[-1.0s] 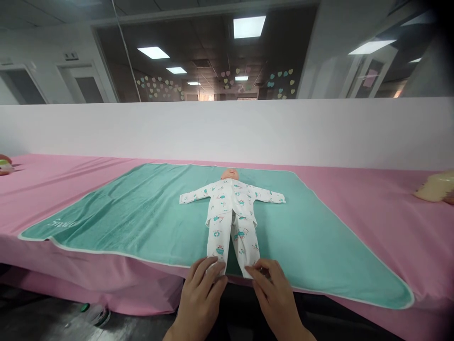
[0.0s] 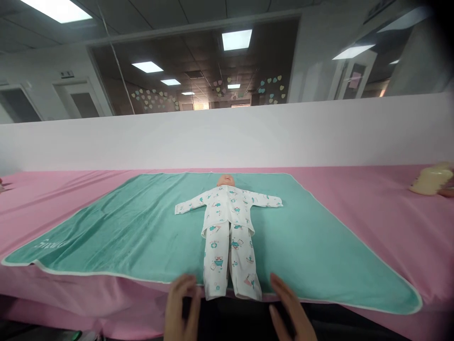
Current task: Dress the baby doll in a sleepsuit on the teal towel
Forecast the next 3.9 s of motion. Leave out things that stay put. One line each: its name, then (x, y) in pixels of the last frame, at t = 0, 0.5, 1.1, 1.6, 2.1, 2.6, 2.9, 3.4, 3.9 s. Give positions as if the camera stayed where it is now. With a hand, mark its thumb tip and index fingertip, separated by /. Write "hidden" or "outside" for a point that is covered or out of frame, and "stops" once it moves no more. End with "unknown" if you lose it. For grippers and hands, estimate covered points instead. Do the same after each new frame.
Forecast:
baby doll with white cloth body: (228, 205) (228, 203) (232, 190) stops
white patterned baby shirt: (228, 206) (228, 203) (232, 188) stops
white patterned baby pants: (230, 259) (231, 256) (232, 225) (231, 225) (232, 227) (232, 222) (233, 222) (231, 225) (231, 226)
left hand: (199, 289)/(199, 278) (220, 207)/(221, 207) (224, 192)/(223, 190) (203, 209)/(202, 206) (212, 239)/(213, 230) (221, 235)/(227, 227) (224, 235)/(227, 229) (212, 205)/(211, 206) (213, 209)/(211, 217)

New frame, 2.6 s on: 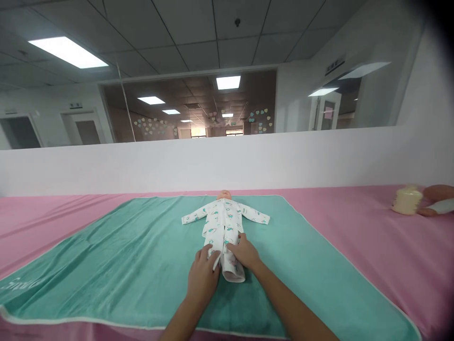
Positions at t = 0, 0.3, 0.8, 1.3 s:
left hand: (213, 265)/(220, 255) (216, 265)/(219, 257) (205, 231)/(204, 232) (205, 236)/(204, 245)
right hand: (231, 244)/(239, 238) (234, 242)/(239, 237) (241, 232)/(243, 233) (244, 238)/(246, 245)

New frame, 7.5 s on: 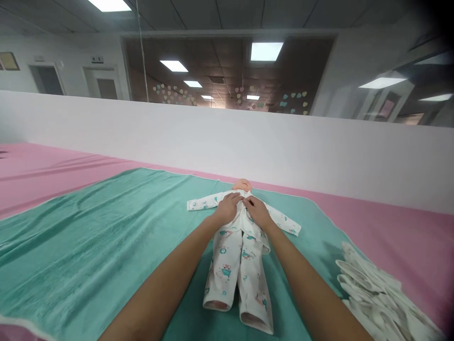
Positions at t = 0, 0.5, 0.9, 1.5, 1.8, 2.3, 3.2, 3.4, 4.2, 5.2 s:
white patterned baby shirt: (241, 212) (244, 214) (245, 210) (244, 210) (244, 210) (243, 209) (261, 218) (262, 219) (216, 210) (214, 216)
left hand: (235, 206)/(245, 199) (242, 204)/(246, 203) (238, 211)/(246, 208) (237, 217)/(245, 210) (243, 222)/(249, 210) (241, 221)/(247, 212) (206, 204)/(205, 204) (188, 204)/(187, 202) (215, 197)/(215, 198) (208, 199)/(208, 198)
right hand: (247, 200)/(248, 207) (249, 199)/(250, 205) (244, 210)/(249, 213) (246, 215)/(247, 218) (248, 214)/(246, 219) (246, 211)/(246, 217) unknown

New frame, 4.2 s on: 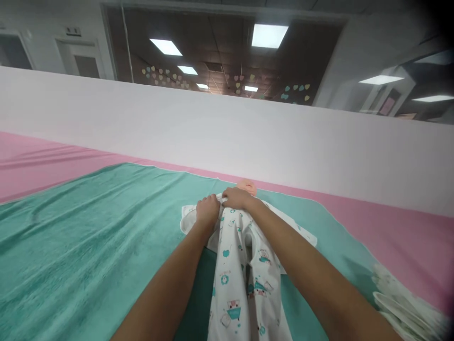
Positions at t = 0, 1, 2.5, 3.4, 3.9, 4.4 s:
baby doll with white cloth body: (241, 214) (247, 218) (253, 219) (247, 220) (244, 221) (239, 222)
white patterned baby shirt: (216, 218) (213, 228) (294, 246) (290, 239) (291, 243) (282, 239)
left hand: (215, 201)/(215, 202) (206, 205)/(206, 203) (205, 218)/(203, 215) unknown
right hand: (224, 205)/(223, 199) (219, 216)/(208, 207) (292, 230)/(292, 220) (335, 231)/(328, 233) (336, 228)/(332, 235) (344, 233)/(332, 230)

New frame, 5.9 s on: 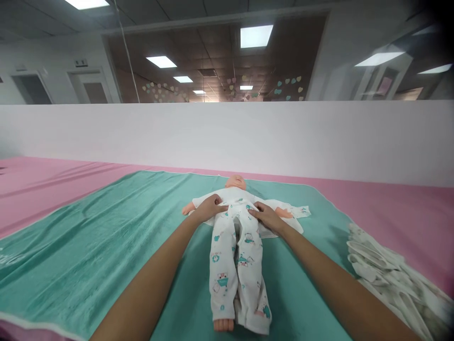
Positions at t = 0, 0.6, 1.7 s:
white patterned baby pants: (237, 259) (241, 271) (249, 291)
left hand: (229, 207)/(223, 206) (220, 237)/(220, 217) (225, 266)/(216, 271)
right hand: (251, 211)/(254, 212) (260, 229)/(261, 223) (265, 262)/(263, 263)

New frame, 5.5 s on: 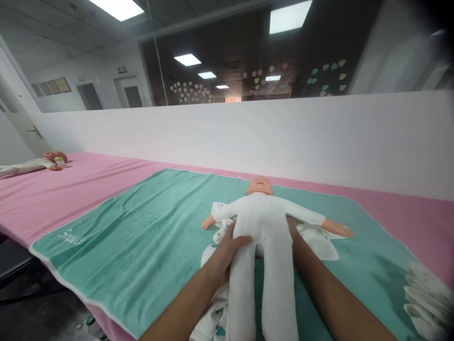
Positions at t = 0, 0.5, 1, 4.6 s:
baby doll with white cloth body: (262, 225) (153, 212) (154, 208) (150, 235)
crumpled white sleepsuit: (431, 308) hidden hidden outside
left hand: (250, 235)/(245, 220) (134, 213)/(143, 207) (140, 206)/(145, 203) unknown

